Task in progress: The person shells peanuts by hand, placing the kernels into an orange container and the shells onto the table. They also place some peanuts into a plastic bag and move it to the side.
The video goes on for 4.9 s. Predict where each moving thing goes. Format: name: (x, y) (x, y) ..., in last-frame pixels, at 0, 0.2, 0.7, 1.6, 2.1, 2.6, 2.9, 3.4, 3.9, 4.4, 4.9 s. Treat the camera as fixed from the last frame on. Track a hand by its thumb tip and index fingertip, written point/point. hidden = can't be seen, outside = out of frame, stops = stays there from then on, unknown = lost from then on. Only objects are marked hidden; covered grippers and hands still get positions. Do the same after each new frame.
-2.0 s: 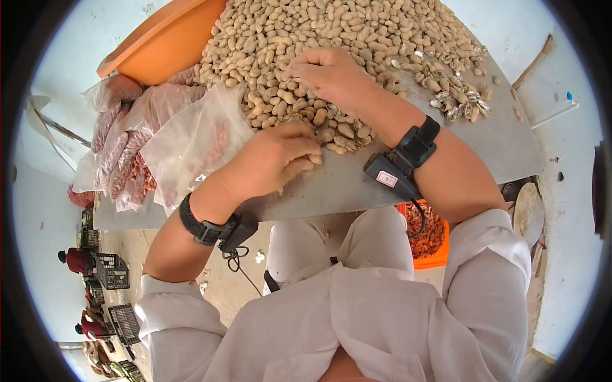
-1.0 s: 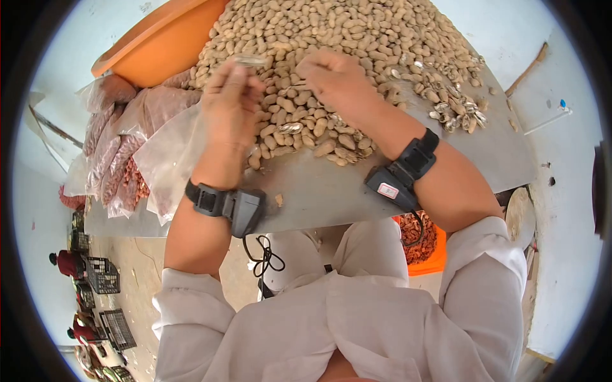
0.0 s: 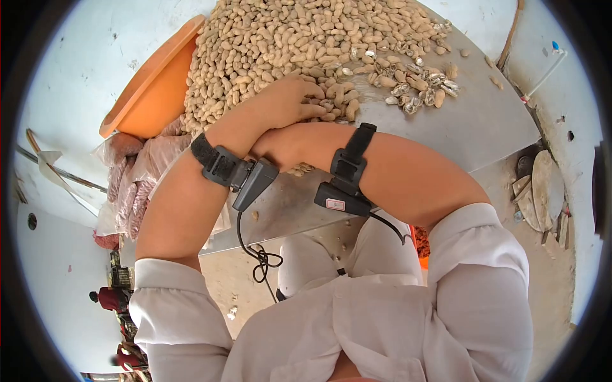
peanut pod: hidden hidden hidden (227, 104) (230, 102) (231, 106) (231, 107) (233, 109) (230, 104) (240, 106) (239, 104)
left hand: (319, 114)/(325, 96) (314, 112)/(314, 96) (290, 91)/(288, 87) (213, 98)/(220, 105) (206, 113)/(218, 112) (230, 115)/(239, 108) (235, 119)/(237, 109) (236, 120)/(240, 117) (226, 112)/(239, 108) (234, 114)/(232, 102) (237, 113)/(232, 101)
right hand: (267, 168)/(257, 163) (268, 169)/(257, 164) (263, 165)/(258, 160) (230, 111)/(226, 100) (231, 99)/(231, 105) (229, 108)/(227, 106) (229, 108)/(227, 108) (232, 111)/(233, 112) (232, 103)/(228, 107) (248, 96)/(247, 112) (243, 106)/(239, 111)

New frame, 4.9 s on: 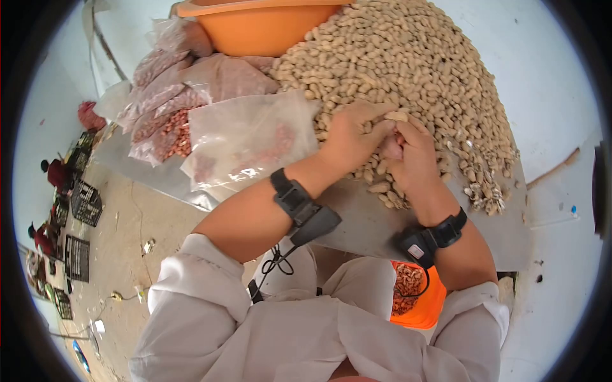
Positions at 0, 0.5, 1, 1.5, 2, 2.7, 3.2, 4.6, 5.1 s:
clear plastic bag with a few kernels: (251, 138) (251, 138) (251, 138) (251, 138) (251, 138) (251, 138) (242, 143) (226, 95) (258, 109)
left hand: (389, 122)/(391, 107) (385, 101)/(388, 105) (511, 147)/(507, 135) (403, 176)/(406, 170) (391, 185)/(386, 179) (376, 170)/(378, 165) (388, 175)/(389, 167) (379, 168)/(378, 161) (385, 171)/(389, 167)
right hand: (395, 120)/(390, 121) (400, 114)/(389, 123) (426, 119)/(423, 109) (420, 103)/(417, 113) (330, 128)/(334, 130) (287, 119)/(289, 124) (262, 116)/(266, 121) (233, 37)/(234, 44) (287, 87)/(287, 88)

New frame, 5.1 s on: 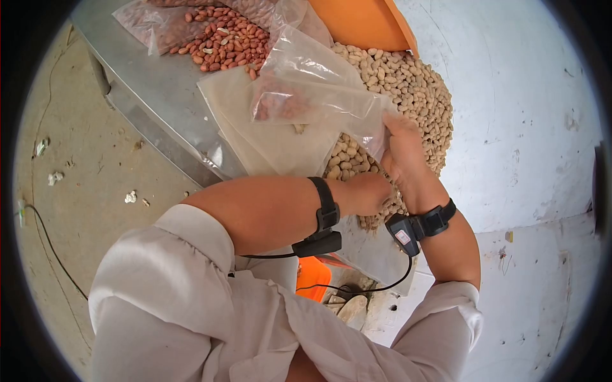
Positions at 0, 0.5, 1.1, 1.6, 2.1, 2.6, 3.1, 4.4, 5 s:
clear plastic bag with a few kernels: (320, 88) (326, 85) (305, 75) (310, 94) (293, 97) (307, 106) stops
peanut pod: hidden hidden hidden hidden hidden hidden (386, 185) (404, 180) (401, 180)
left hand: (379, 204)/(381, 202) (382, 207)/(382, 202) (391, 207)/(401, 194) (388, 202)/(402, 194) (386, 208)/(400, 200) (389, 195)/(404, 184) (381, 187)/(409, 158) (400, 186)/(401, 179) (395, 187)/(393, 186)
right hand: (381, 112)/(374, 107) (385, 85)/(358, 83) (357, 90)/(339, 86) (367, 120)/(353, 114) (344, 120)/(337, 107) (417, 179)/(416, 163) (390, 194)/(390, 183) (405, 187)/(403, 179) (401, 185)/(398, 181)

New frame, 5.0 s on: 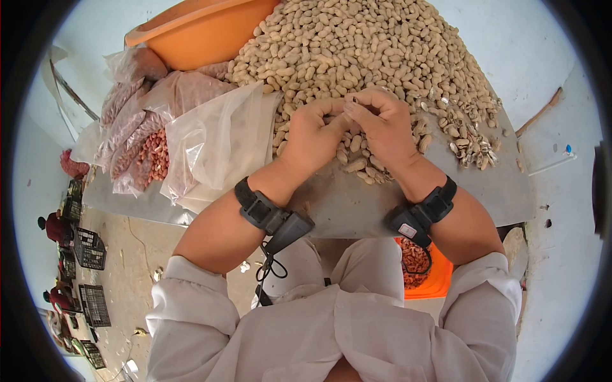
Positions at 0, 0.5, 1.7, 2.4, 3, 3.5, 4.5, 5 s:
peanut pod: hidden hidden hidden (330, 121) (343, 98) (342, 100) (356, 95) (357, 96)
left hand: (348, 115)/(353, 114) (346, 107)/(354, 107) (345, 109)/(346, 93) (314, 79)/(331, 78) (341, 104)/(344, 96) (344, 102)/(346, 97) (345, 100)/(350, 95) (348, 100)/(349, 88)
right hand: (348, 107)/(348, 106) (361, 93)/(350, 92) (429, 63)/(416, 60) (335, 135)/(326, 111) (356, 104)/(347, 98) (349, 110)/(345, 102) (363, 98)/(356, 108) (360, 100)/(358, 110)

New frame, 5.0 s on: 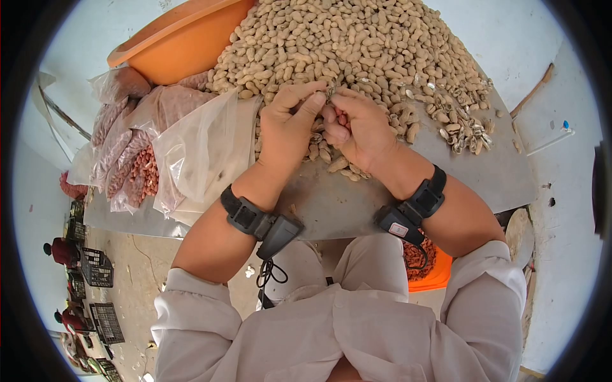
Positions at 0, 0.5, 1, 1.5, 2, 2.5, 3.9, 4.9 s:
peanut pod: (330, 91) (351, 70) hidden hidden hidden hidden hidden hidden
peanut pod: hidden hidden hidden (313, 107) (317, 92) (315, 94) (327, 93) (321, 92)
left hand: (320, 96)/(322, 84) (298, 88)/(311, 83) (265, 82)/(301, 77) (272, 81)/(306, 72) (313, 97)/(316, 87) (312, 99)/(315, 85) (320, 101)/(324, 95) (311, 95)/(309, 87)
right hand: (334, 95)/(333, 105) (343, 78)/(342, 95) (313, 117)/(305, 108) (321, 104)/(312, 97) (329, 96)/(322, 85) (324, 98)/(317, 94) (334, 92)/(331, 107) (328, 95)/(329, 108)

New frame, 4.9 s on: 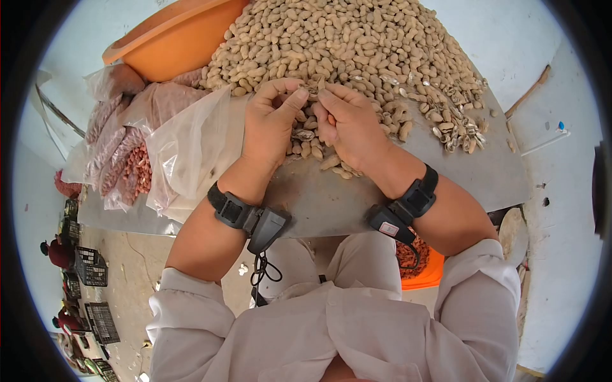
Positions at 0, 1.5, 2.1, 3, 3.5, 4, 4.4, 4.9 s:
clear plastic bag with a few kernels: (190, 146) (176, 155) (162, 149) (187, 141) (183, 140) (177, 144) (177, 144) (165, 152)
left hand: (304, 93)/(302, 84) (319, 119)/(322, 109) (318, 135)/(313, 116) (333, 141)/(336, 120) (346, 164)/(348, 152) (340, 169)/(340, 155) (335, 167)/(335, 151) (352, 169)/(361, 139)
right hand: (321, 92)/(322, 106) (195, 128)/(199, 132) (152, 112)/(150, 117) (229, 125)/(230, 119) (200, 141)/(196, 139) (191, 171)/(195, 171) (194, 162)/(196, 160) (175, 111)/(178, 113)

